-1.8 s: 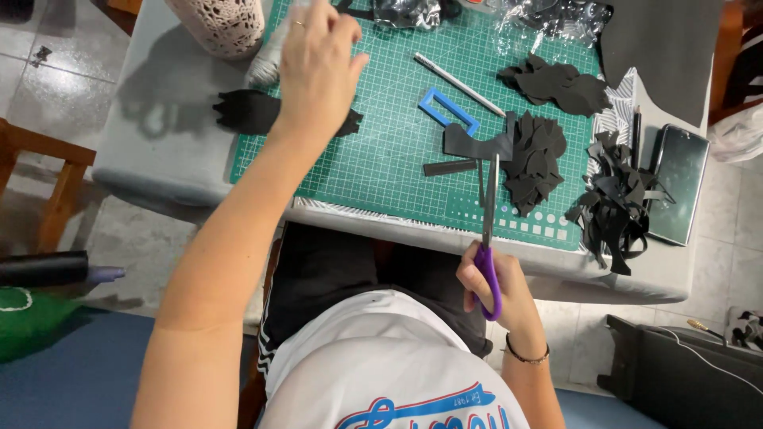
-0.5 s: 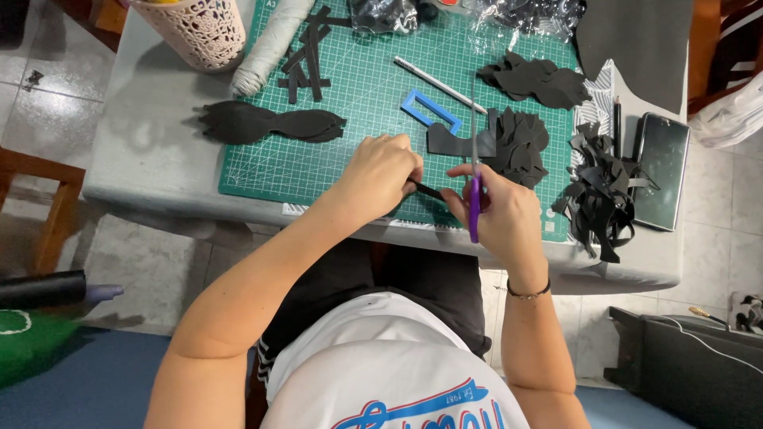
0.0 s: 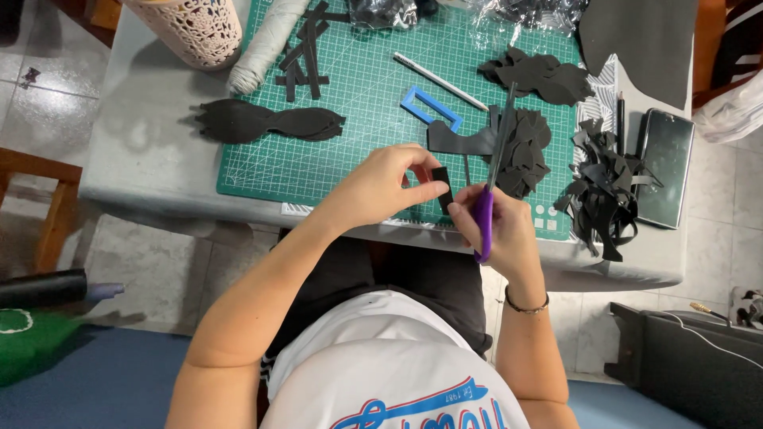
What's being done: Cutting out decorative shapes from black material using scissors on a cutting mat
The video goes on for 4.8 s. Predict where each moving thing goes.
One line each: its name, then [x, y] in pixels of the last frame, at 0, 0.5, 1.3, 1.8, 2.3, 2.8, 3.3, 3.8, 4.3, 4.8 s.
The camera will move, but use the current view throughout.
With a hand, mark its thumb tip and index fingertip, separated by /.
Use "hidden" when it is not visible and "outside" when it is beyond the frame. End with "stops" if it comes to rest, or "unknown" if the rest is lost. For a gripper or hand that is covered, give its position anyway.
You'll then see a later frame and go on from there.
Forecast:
purple-handled scissors: [491, 184] [506, 195] [461, 231] [464, 236] stops
short black strip: [444, 192] [463, 158] [464, 161] [465, 164] [467, 166] [472, 175] [473, 179] [466, 177] [472, 190] [466, 193]
left hand: [442, 188]/[438, 179] [454, 182]/[452, 178] [458, 184]/[456, 186] [456, 188]/[456, 190] [461, 191]/[460, 191] [461, 185]/[462, 185] [464, 187]/[463, 188] [462, 171]/[458, 169] [464, 182]/[463, 181] [460, 173]/[459, 170]
right hand: [450, 213]/[455, 209] [467, 220]/[460, 221] [428, 273]/[439, 256] [430, 273]/[442, 264] [428, 275]/[442, 273] [432, 276]/[443, 274] [431, 275]/[445, 277] [428, 272]/[441, 275] [432, 268]/[445, 268] [430, 271]/[442, 273]

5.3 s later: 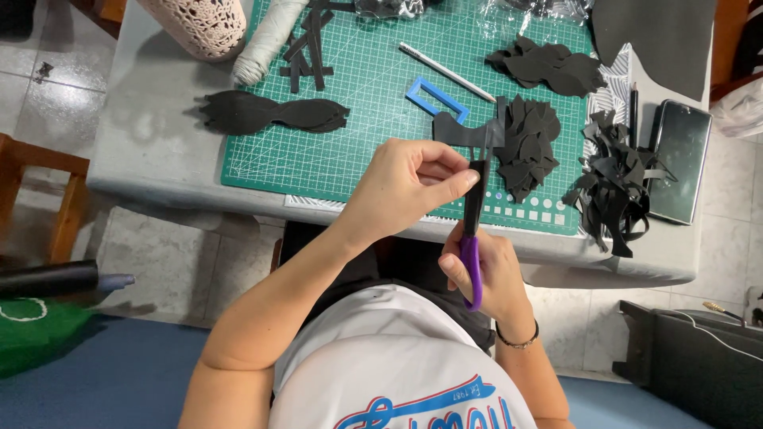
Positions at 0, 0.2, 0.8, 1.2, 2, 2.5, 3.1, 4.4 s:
purple-handled scissors: [471, 226] [471, 223] [493, 191] [530, 160] [480, 214] [474, 220] [476, 223] [478, 229]
short black strip: [475, 195] [474, 197] [451, 172] [460, 159] [477, 133] [483, 141] [486, 145] [488, 150]
left hand: [470, 181]/[472, 177] [472, 181]/[471, 178] [458, 157]/[457, 158] [464, 164]/[463, 154] [468, 159]/[468, 157] [473, 169]/[471, 167] [475, 173]/[474, 172] [477, 175]/[478, 169]
right hand: [439, 259]/[450, 262] [439, 255]/[447, 259] [462, 211]/[462, 227] [479, 175]/[479, 176] [447, 261]/[449, 239] [441, 261]/[449, 245] [442, 262]/[451, 250] [439, 265]/[453, 268]

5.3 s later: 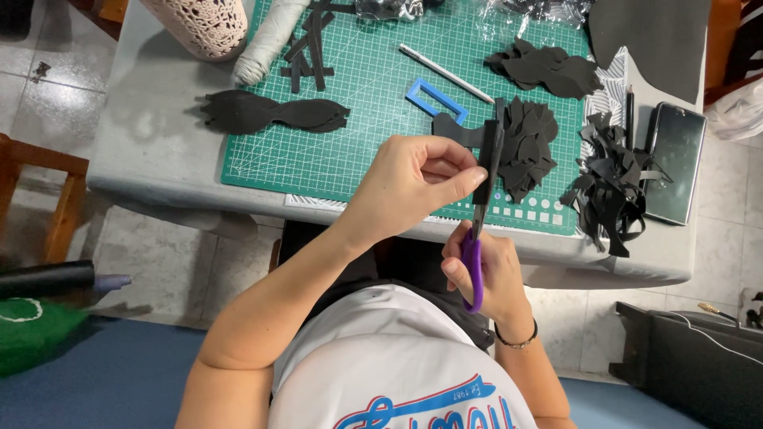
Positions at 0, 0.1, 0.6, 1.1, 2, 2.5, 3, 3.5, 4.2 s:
purple-handled scissors: [477, 228] [477, 228] [474, 225] [475, 225] [474, 220] [471, 204] [533, 214] [497, 166] [493, 171]
short black strip: [486, 161] [486, 162] [481, 176] [481, 178] [477, 196] [454, 179] [336, 57] [321, 61] [321, 61]
left hand: [479, 176]/[477, 177] [479, 177]/[475, 176] [474, 172]/[474, 168] [476, 167]/[476, 165] [476, 176]/[478, 174] [452, 164]/[452, 164] [337, 30]/[335, 42] [442, 125]/[446, 109] [439, 188]/[436, 171]
right hand: [438, 264]/[452, 266] [438, 264]/[451, 266] [438, 260]/[450, 258] [439, 259]/[451, 262] [441, 252]/[450, 255] [455, 219]/[450, 245] [494, 237]/[501, 252] [463, 197]/[492, 179] [483, 197]/[498, 193]

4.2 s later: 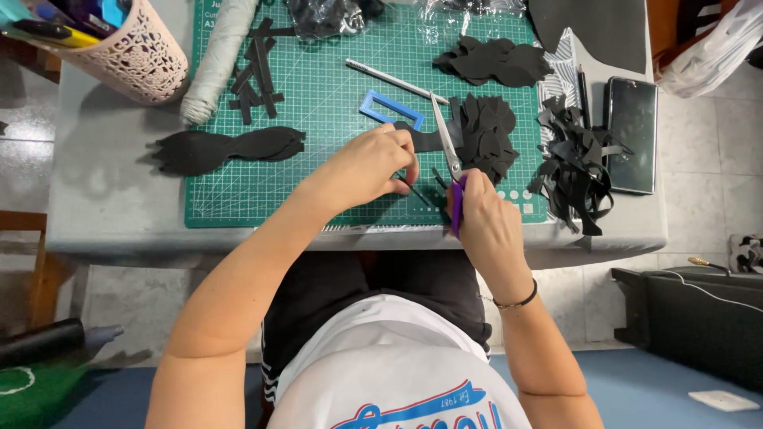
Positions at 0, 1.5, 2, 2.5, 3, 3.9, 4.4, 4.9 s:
purple-handled scissors: [455, 170] [647, 202] [574, 181] [511, 145] [449, 232] [435, 231] stops
black piece with curved notch: [427, 141] [434, 141] [425, 127] [438, 160] [425, 138] [435, 151] stops
left hand: [405, 196]/[399, 180] [419, 163]/[412, 138] [421, 118]/[429, 119] [418, 166]/[422, 158] [407, 149]/[410, 148] [417, 184]/[421, 182] stops
right hand: [450, 197]/[464, 191] [596, 204]/[609, 211] [518, 195]/[539, 188] [449, 168]/[476, 168] [432, 283]/[425, 265] [412, 273]/[417, 263] [411, 276]/[421, 268] [409, 276]/[423, 276]

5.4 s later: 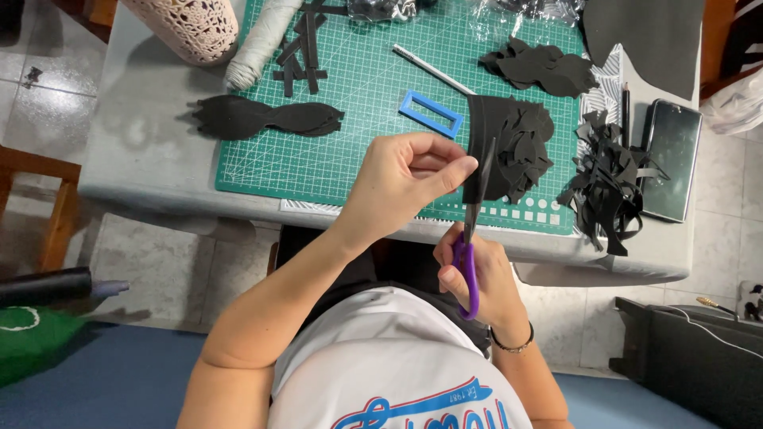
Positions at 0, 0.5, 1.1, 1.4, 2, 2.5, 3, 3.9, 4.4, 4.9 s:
purple-handled scissors: [469, 231] [471, 232] [472, 230] [473, 233] [472, 233] [475, 232] [474, 230] [474, 219] [450, 190] [501, 94]
black piece with curved notch: [492, 145] [497, 144] [503, 149] [504, 151] [504, 152] [506, 158] [505, 163] [498, 168] [459, 148] [465, 149]
long black strip: hidden hidden hidden hidden hidden hidden hidden hidden [429, 172] [378, 213]
left hand: [469, 166]/[466, 165] [470, 170]/[468, 170] [475, 164]/[473, 161] [477, 166]/[475, 166] [479, 154]/[478, 154] [482, 167]/[480, 166] [484, 162]/[482, 161] [477, 170]/[473, 170] [433, 146]/[433, 147] [381, 194]/[381, 190]
right hand: [435, 270]/[446, 266] [436, 267]/[447, 270] [437, 269]/[447, 266] [437, 268]/[449, 270] [436, 268]/[448, 270] [439, 265]/[453, 267] [442, 266]/[452, 266] [441, 251]/[451, 253] [422, 220]/[436, 235] [463, 144]/[489, 131]

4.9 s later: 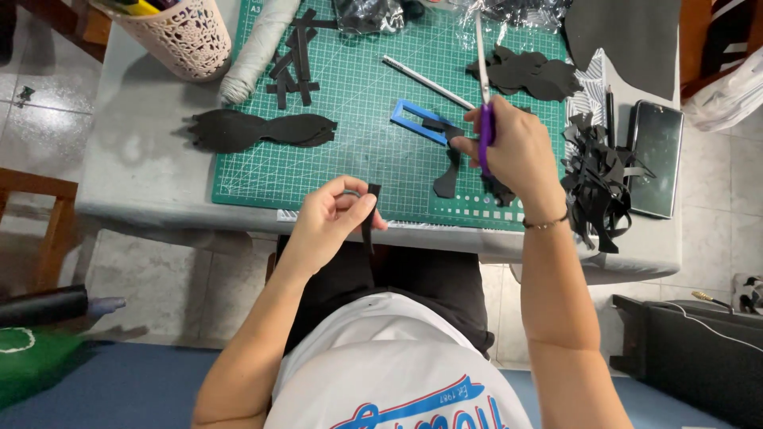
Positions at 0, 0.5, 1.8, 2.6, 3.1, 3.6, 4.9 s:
purple-handled scissors: [485, 98] [719, 115] [517, 166] [450, 226] [451, 231] [452, 233] [455, 236]
black piece with curved notch: [453, 153] [627, 104] hidden hidden hidden hidden hidden
long black strip: [370, 218] [385, 211] [449, 163] [449, 151] [451, 153] [451, 154] [457, 162]
left hand: [373, 199]/[372, 195] [406, 209]/[401, 214] [443, 190]/[443, 181] [442, 186]/[443, 182] [442, 190]/[445, 185] [442, 191]/[445, 186] [446, 185]/[446, 181]
right hand: [451, 147]/[476, 134] [640, 106]/[672, 134] [454, 184]/[484, 193] [423, 266]/[431, 257] [426, 270]/[434, 262] [423, 270]/[433, 270] [423, 274]/[438, 275]

